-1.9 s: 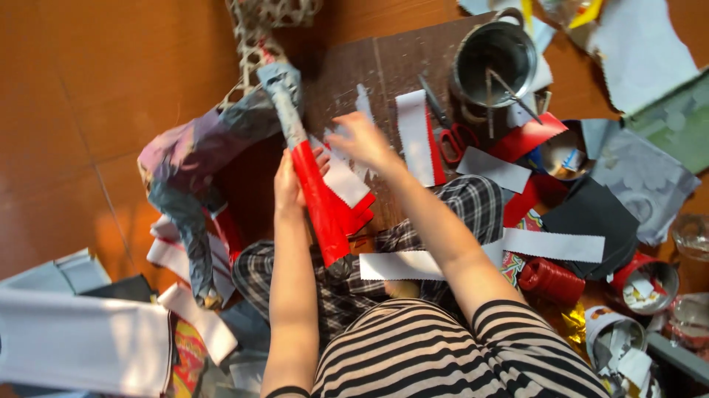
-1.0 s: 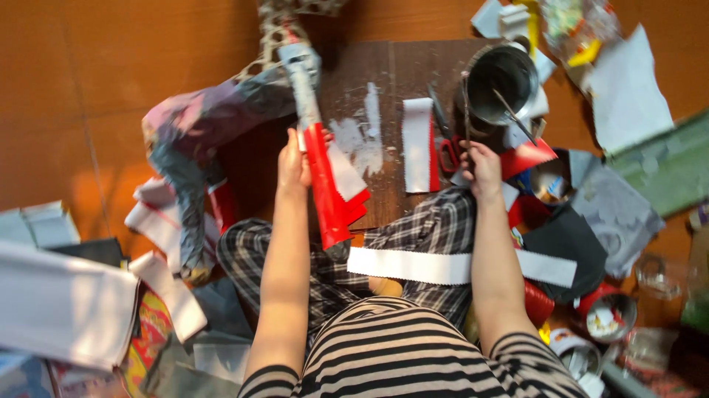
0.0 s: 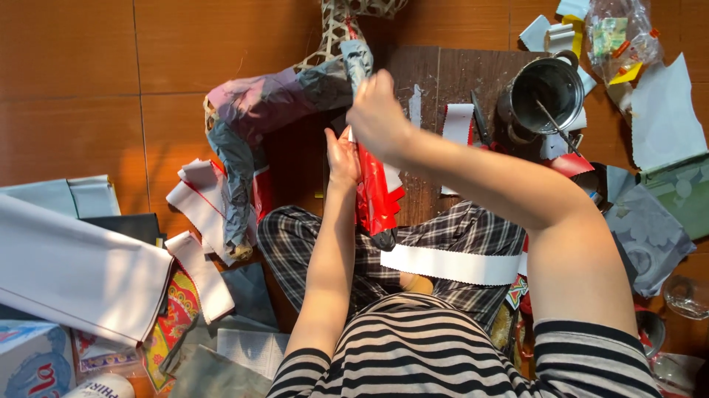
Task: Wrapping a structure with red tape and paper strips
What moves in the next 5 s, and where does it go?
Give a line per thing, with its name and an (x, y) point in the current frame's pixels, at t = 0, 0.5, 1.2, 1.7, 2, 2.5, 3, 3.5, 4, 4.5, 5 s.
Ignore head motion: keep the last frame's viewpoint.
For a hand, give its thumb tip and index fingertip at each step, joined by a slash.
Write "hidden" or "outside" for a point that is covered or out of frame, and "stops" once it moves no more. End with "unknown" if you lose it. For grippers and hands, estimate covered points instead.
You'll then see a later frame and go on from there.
paper-covered woven horse frame: (271, 102) (273, 97) (275, 103) (291, 85) (318, 54) (386, 3) stops
long red and white paper strip: (476, 269) (476, 269) (476, 269) (476, 269) (476, 269) (476, 269) (476, 269) (492, 258) (474, 253) (453, 252) (456, 255)
dark gray paper square: (602, 263) (602, 263) (602, 263) (602, 263) (602, 263) (602, 263) (602, 263) (637, 252) (415, 236) (395, 211) (372, 197)
thin glue stick: (534, 113) (548, 106) (557, 132) stops
left hand: (327, 127)/(361, 117) (374, 129)/(355, 111) (363, 109)/(368, 105) (240, 166)/(214, 162) (233, 173)/(224, 163) (344, 180)/(337, 164) (328, 197)/(326, 190) (337, 198)/(342, 198) (391, 220)/(390, 202) (365, 211)/(360, 207) (348, 191)/(360, 193)
right hand: (369, 113)/(378, 107) (559, 128)/(552, 137) (359, 199)/(362, 182) (367, 206)/(379, 181) (381, 188)/(397, 157) (555, 195)/(555, 191) (575, 244)/(587, 246) (638, 245)/(640, 249) (439, 239)/(445, 242) (426, 212)/(429, 191) (389, 247)/(399, 209)

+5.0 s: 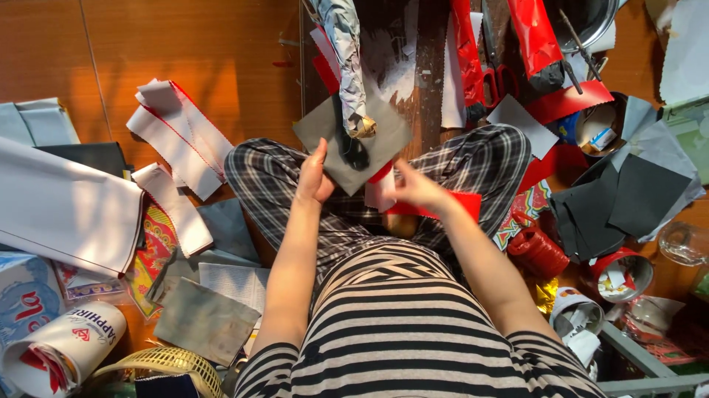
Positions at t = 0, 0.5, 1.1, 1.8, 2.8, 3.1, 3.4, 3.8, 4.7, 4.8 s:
long red and white paper strip: (443, 206) (494, 189) (461, 169) stops
dark gray paper square: (352, 144) (276, 158) (389, 128) (403, 105) (420, 93) stops
stack of printed pages: (235, 284) (235, 284) (235, 284) (269, 326) (250, 301) (240, 257) (228, 205) (327, 167) (335, 199) (332, 203)
left hand: (324, 136)/(338, 139) (251, 169)/(260, 165) (330, 170)/(332, 151) (221, 272)/(212, 289) (223, 279)/(220, 278) unknown
right hand: (366, 201)/(382, 159) (550, 202)/(555, 179) (408, 116)/(407, 87) (425, 93)/(430, 67) (429, 102)/(423, 82) outside outside (295, 228)/(305, 210) (299, 236)/(312, 230) (299, 231)/(312, 225)

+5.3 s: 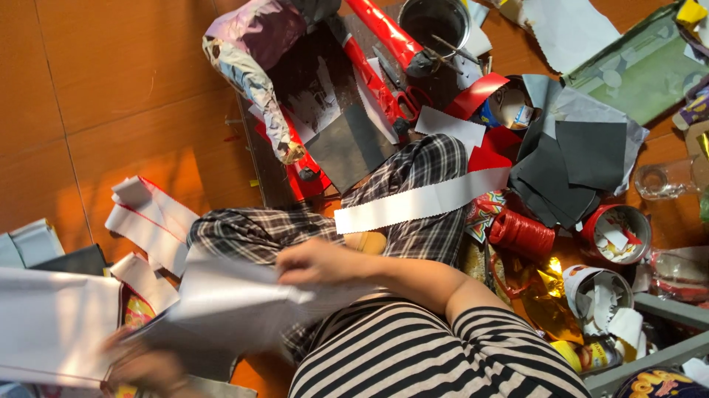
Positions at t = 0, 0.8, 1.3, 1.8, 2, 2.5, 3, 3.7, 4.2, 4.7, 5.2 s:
paper-covered woven horse frame: (264, 28) (264, 28) (293, 48) (297, 64) (297, 58) (291, 58) (288, 55) (279, 64) (280, 58) (283, 58) (276, 59)
stack of printed pages: (183, 337) outside stops
white printed paper sheet: (255, 298) (256, 262) (317, 173) (313, 189) (305, 184) (304, 172) (307, 167) (308, 161) (308, 160) (305, 154) (291, 145)
left hand: (145, 326)/(141, 319) (208, 269)/(206, 264) (270, 118)/(274, 145) (270, 123)/(275, 143) (270, 114)/(277, 134) (278, 110)/(277, 139) (304, 142)/(279, 128) (313, 158)/(269, 132) (315, 152)/(290, 137) (302, 166)/(310, 162) (303, 162)/(296, 153)
right hand: (285, 281)/(284, 278) (306, 236)/(298, 222) (275, 147)/(275, 119) (269, 131)/(277, 100) (278, 129)/(290, 99) (272, 113)/(283, 103) (291, 110)/(285, 124) (290, 110)/(294, 139) (303, 181)/(314, 160) (309, 183)/(306, 162) (299, 181)/(297, 167)

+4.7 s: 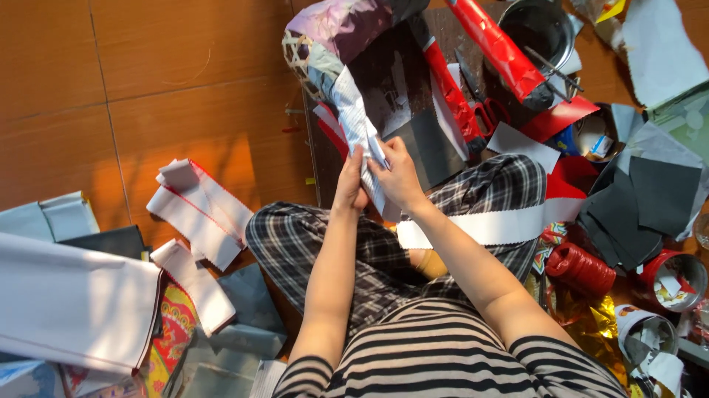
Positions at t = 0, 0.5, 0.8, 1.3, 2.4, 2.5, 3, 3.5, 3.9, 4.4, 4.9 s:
paper-covered woven horse frame: (341, 24) (342, 27) (332, 32) (340, 38) (335, 45) (338, 44) (337, 57) (350, 37) (336, 42) (315, 63) (315, 63)
dark gray paper square: (427, 146) (427, 146) (427, 146) (427, 146) (427, 146) (427, 146) (427, 146) (400, 157) (410, 166) (372, 203) (356, 197)
white printed paper sheet: (360, 133) (351, 122) (352, 134) (353, 126) (346, 110) (346, 109) (346, 103) (353, 115) (349, 116) (338, 126) (338, 126)
left hand: (358, 145)/(364, 141) (359, 141)/(350, 130) (354, 136)/(345, 125) (358, 138)/(346, 126) (334, 143)/(340, 133) (334, 142)/(338, 131) (338, 135)/(342, 126) (344, 127)/(336, 126) (345, 135)/(353, 140) (335, 174)/(325, 164) (317, 208)/(333, 199)
right hand: (368, 165)/(368, 143) (362, 163)/(361, 148) (392, 190)/(383, 186) (366, 184)/(357, 176) (355, 138)/(358, 111) (350, 138)/(354, 115) (344, 124)/(342, 110) (427, 156)/(440, 134) (421, 160)/(422, 133) (380, 178)/(367, 157) (374, 164)/(367, 147)

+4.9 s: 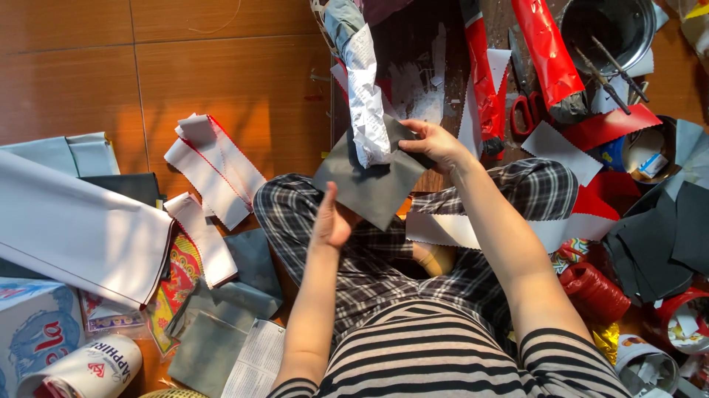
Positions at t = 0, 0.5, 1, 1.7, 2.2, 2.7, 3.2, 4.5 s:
paper-covered woven horse frame: (352, 20) (352, 20) outside (347, 8) (343, 6) (338, 22) (343, 14) outside
dark gray paper square: (371, 177) (356, 165) (358, 149) (379, 144) (391, 141) (406, 135) (401, 123) (382, 147)
white printed paper sheet: (366, 99) (366, 99) (355, 83) (358, 76) (357, 79) (361, 78) (360, 82) (377, 67)
left hand: (329, 177)/(347, 170) (335, 159)/(360, 158) (363, 142)/(355, 143) (377, 115)/(348, 98) (387, 119)/(356, 95) (394, 116)/(366, 93) (393, 116)/(372, 100) (371, 105)/(361, 81)
right hand: (398, 142)/(395, 121) (375, 194)/(366, 165) (364, 130)/(376, 125) (356, 114)/(366, 97) (414, 159)/(420, 141) (380, 151)/(374, 170) (388, 121)/(402, 120) (365, 102)/(373, 92)

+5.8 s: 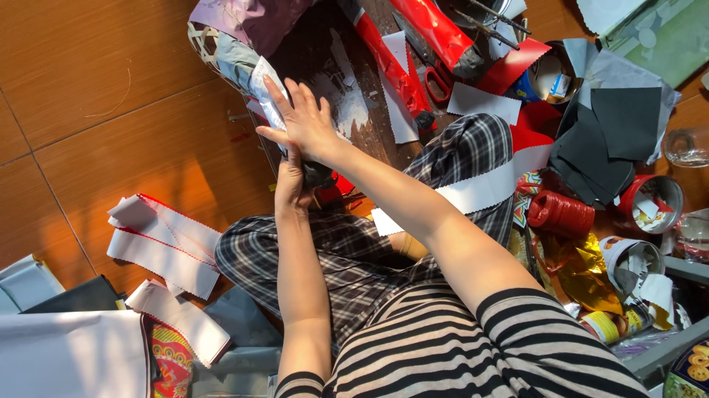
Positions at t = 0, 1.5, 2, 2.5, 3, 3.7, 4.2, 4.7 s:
paper-covered woven horse frame: (255, 17) outside outside outside outside (271, 4) (287, 6) (287, 6)
long red and white paper strip: (476, 191) (476, 198) (522, 50) (521, 96) (516, 60) (402, 124) (411, 125) (376, 126)
dark gray paper square: (316, 175) (307, 170) (307, 154) (311, 148) (313, 159) (313, 181) (318, 186) (318, 186)
white printed paper sheet: (269, 97) (271, 106) (270, 99) (274, 96) (277, 100) (284, 102) (289, 105) (289, 105)
left hand: (290, 142)/(306, 140) (294, 138)/(291, 143) (294, 135)/(297, 134) (299, 133)/(301, 126) (305, 134)/(303, 141) (278, 140)/(299, 139) (299, 160)/(300, 158) (294, 172)/(293, 170)
right hand: (258, 128)/(268, 78) (418, 183)/(422, 183) outside outside (505, 13)/outside (304, 174)/(285, 163) (311, 178)/(301, 148) (348, 151)/(358, 167)

